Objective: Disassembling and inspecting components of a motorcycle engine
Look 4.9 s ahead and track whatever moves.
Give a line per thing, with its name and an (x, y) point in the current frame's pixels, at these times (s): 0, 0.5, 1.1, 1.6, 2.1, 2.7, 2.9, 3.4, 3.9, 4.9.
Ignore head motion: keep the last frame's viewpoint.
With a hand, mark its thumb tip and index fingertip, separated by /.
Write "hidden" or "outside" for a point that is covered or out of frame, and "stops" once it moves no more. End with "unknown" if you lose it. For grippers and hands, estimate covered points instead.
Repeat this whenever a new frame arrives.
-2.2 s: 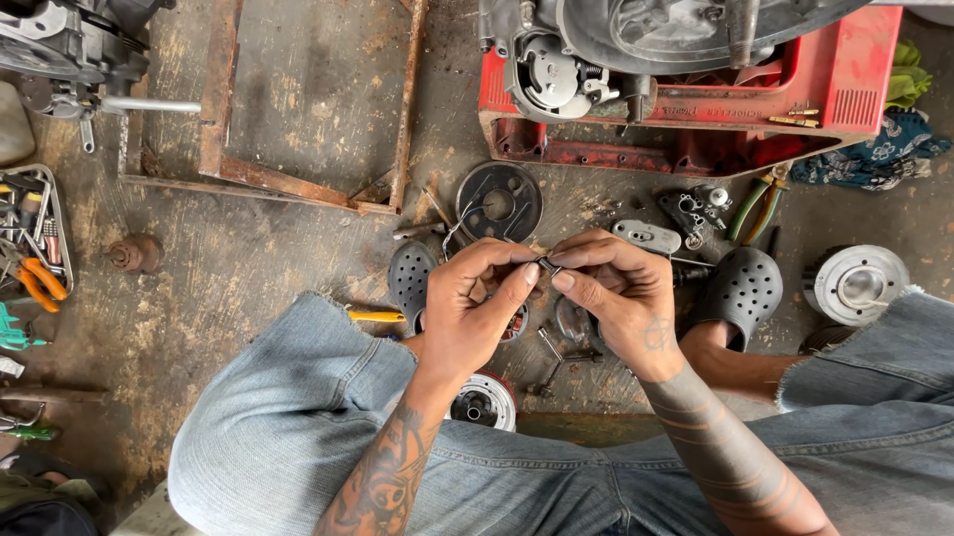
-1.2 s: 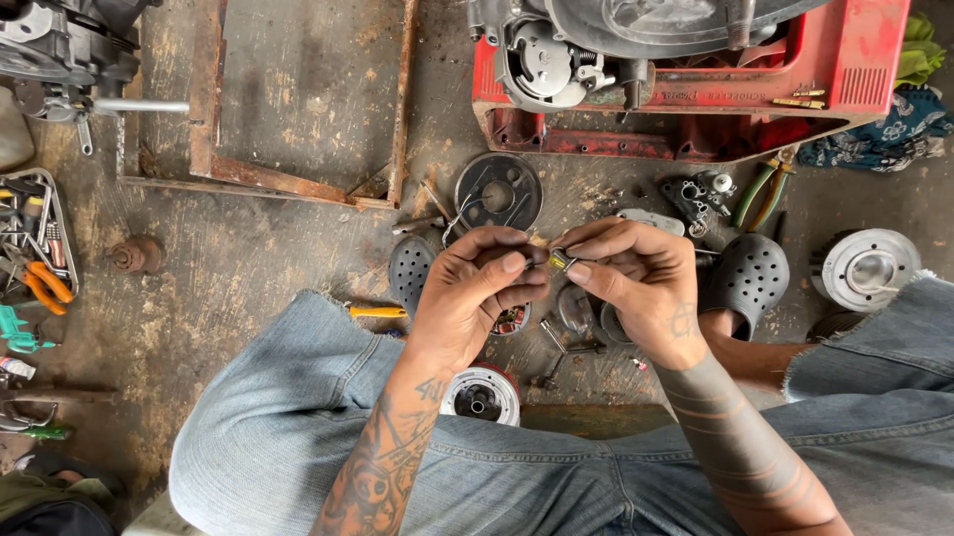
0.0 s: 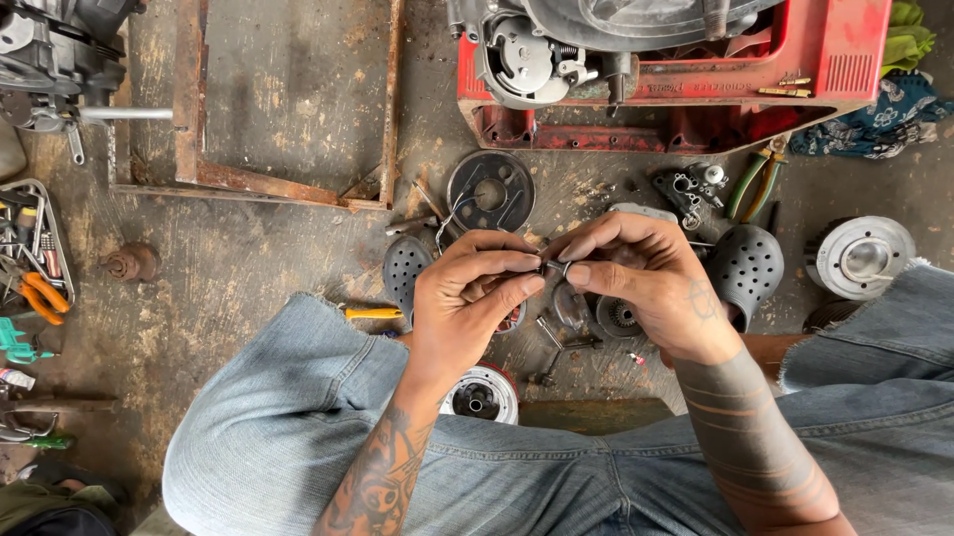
small screw with washer: (553, 265) (531, 291) (533, 282) (541, 283) (552, 285) (549, 270) (552, 269) (559, 284) (523, 247) hidden
left hand: (534, 283)/(531, 261) (528, 299)/(516, 283) (518, 280)/(507, 274) (528, 282)/(526, 272) (544, 296)/(536, 276) (539, 281)/(535, 259) (543, 280)/(542, 261) (548, 297)/(545, 271) (524, 266)/(518, 240) (510, 235)/(499, 217)
right hand: (571, 270)/(571, 258) (594, 276)/(590, 270) (544, 296)/(533, 274) (552, 292)/(551, 278) (563, 297)/(568, 282) (558, 279)/(562, 268) (559, 281)/(563, 267) (561, 293)/(564, 280) (538, 259)/(526, 248) (525, 262)/(530, 254)

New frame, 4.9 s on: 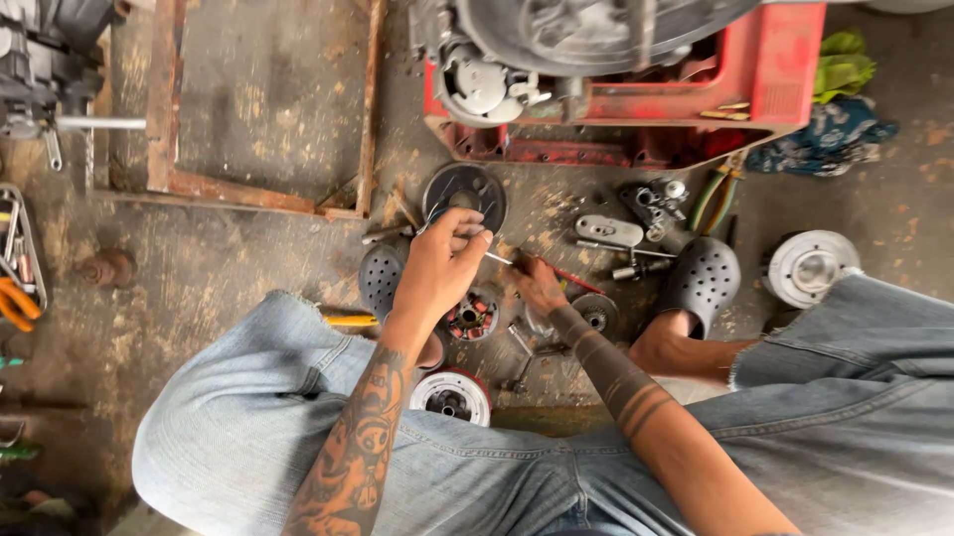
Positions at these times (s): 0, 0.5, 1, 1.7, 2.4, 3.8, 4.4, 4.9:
left hand: (491, 242)/(482, 226) (603, 325)/(621, 284) (740, 526)/(766, 481) outside unknown
right hand: (507, 273)/(511, 266) (606, 328)/(631, 275) outside outside outside outside (895, 37)/outside (873, 14)/outside

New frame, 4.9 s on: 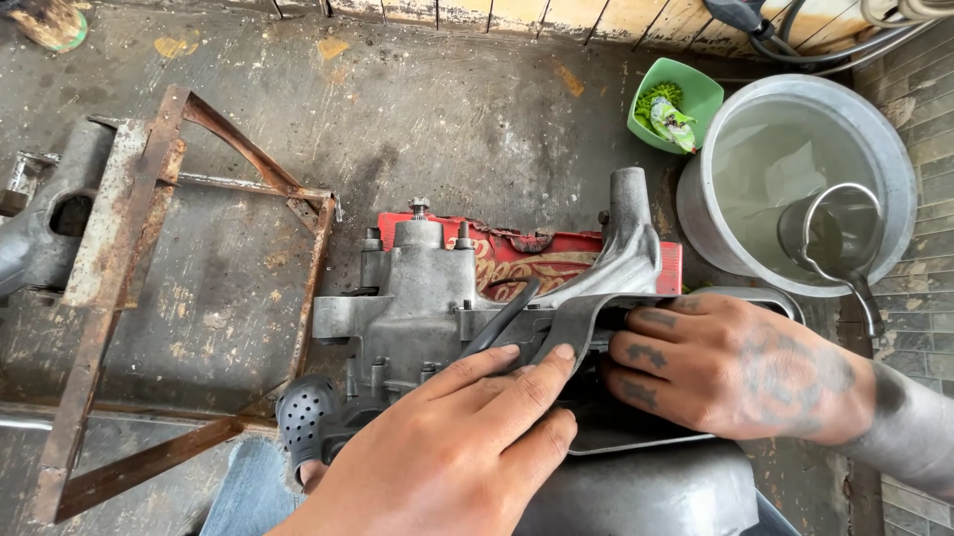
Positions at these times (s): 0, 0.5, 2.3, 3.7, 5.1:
left hand: (548, 459)/(552, 424) (546, 458)/(549, 423) (616, 388)/(625, 373) (608, 390)/(609, 357) (595, 484)/(601, 477)

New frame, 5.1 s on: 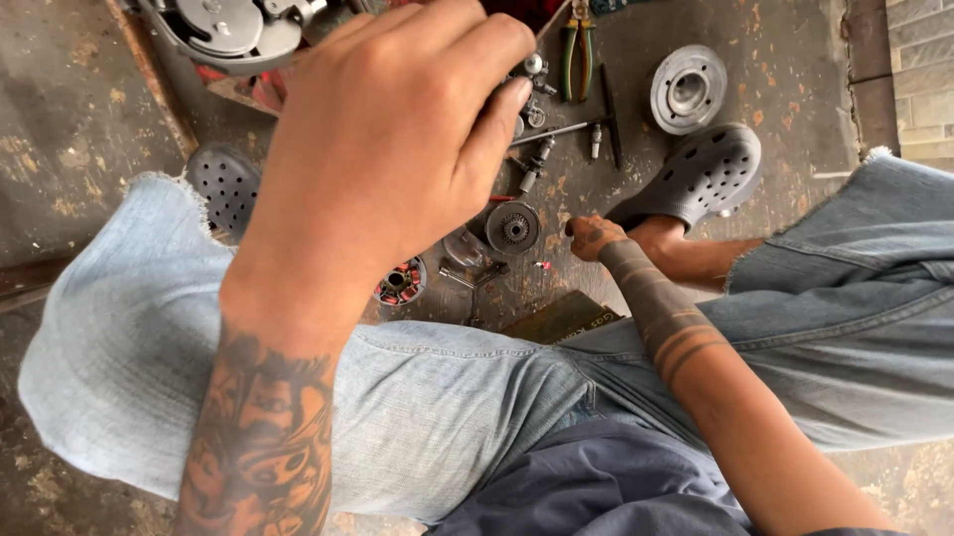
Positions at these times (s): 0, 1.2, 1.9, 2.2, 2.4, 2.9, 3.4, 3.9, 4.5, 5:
large dark-handled screwdriver with rusty shaft: hidden (277, 234) (277, 234) (277, 234) (287, 236) (40, 508) hidden hidden hidden hidden
left hand: (511, 75)/(513, 51) (245, 342)/(243, 345) (240, 330)/(233, 317) (233, 324)/(225, 301) (238, 311)/(227, 287) (195, 308)/(183, 269) unknown
right hand: (579, 244)/(573, 233) (440, 216)/(439, 215) (403, 227)/(405, 223) (337, 248)/(346, 222) (348, 252)/(354, 230) (380, 236)/(362, 185) unknown

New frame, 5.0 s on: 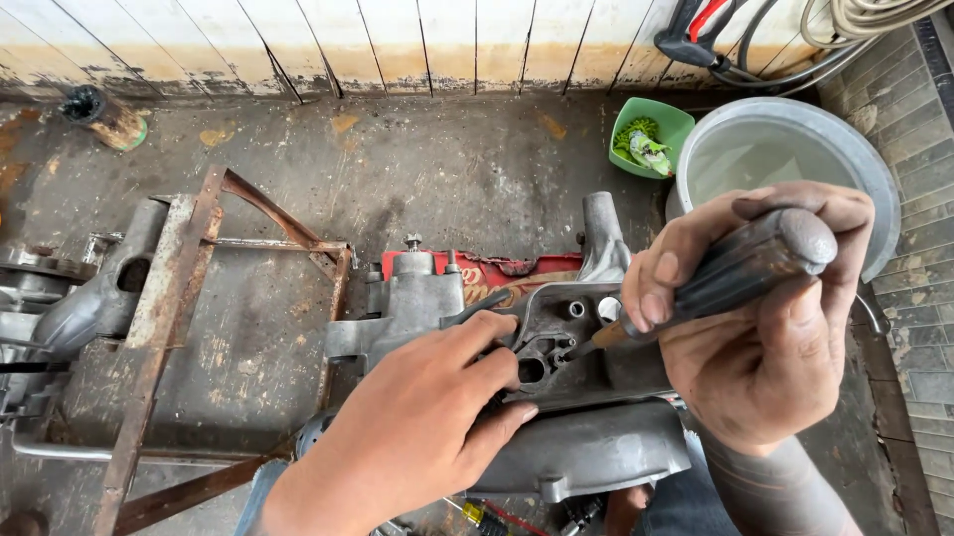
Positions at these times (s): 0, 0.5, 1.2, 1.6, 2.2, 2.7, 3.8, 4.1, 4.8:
large dark-handled screwdriver with rusty shaft: (686, 301) (689, 320) (661, 356) (668, 393) (619, 409) (627, 409) (651, 402) (637, 419) (652, 410)
left hand: (525, 411)/(496, 399) (532, 424)/(503, 407) (522, 416)/(487, 402) (533, 426)/(502, 407) stops
right hand: (802, 274)/(769, 210) (809, 317)/(773, 236) (777, 367)/(760, 252) (749, 427)/(774, 316) (768, 414)/(651, 356) (731, 415)/(700, 361) (707, 395)/(730, 359) (698, 477)/(741, 377) (737, 493)/(777, 374)

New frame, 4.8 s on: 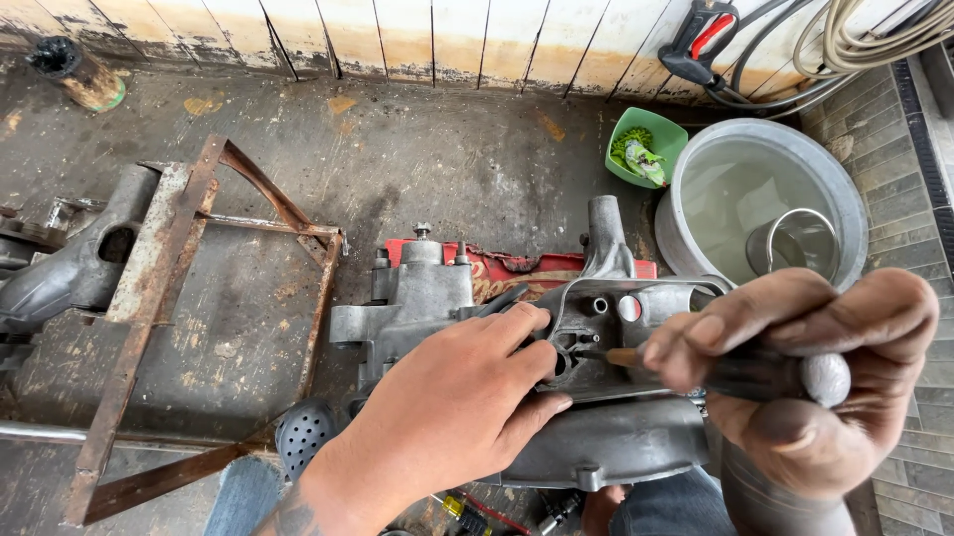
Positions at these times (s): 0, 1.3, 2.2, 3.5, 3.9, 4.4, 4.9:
large dark-handled screwdriver with rusty shaft: (701, 368) (665, 360) (674, 344) (692, 291) (690, 295) (763, 274) (623, 470)
left hand: (559, 401)/(528, 380) (590, 486)/(552, 358) (559, 453)/(562, 374) (524, 314)/(524, 314) (519, 320)/(516, 311) (515, 367)/(519, 316) (487, 366)/(486, 331)
right hand: (786, 429)/(816, 338) (735, 384)/(749, 405) (781, 390)/(831, 412) (665, 287)/(679, 282) (654, 291)/(672, 289) (748, 295)/(776, 253) (621, 472)/(642, 464)

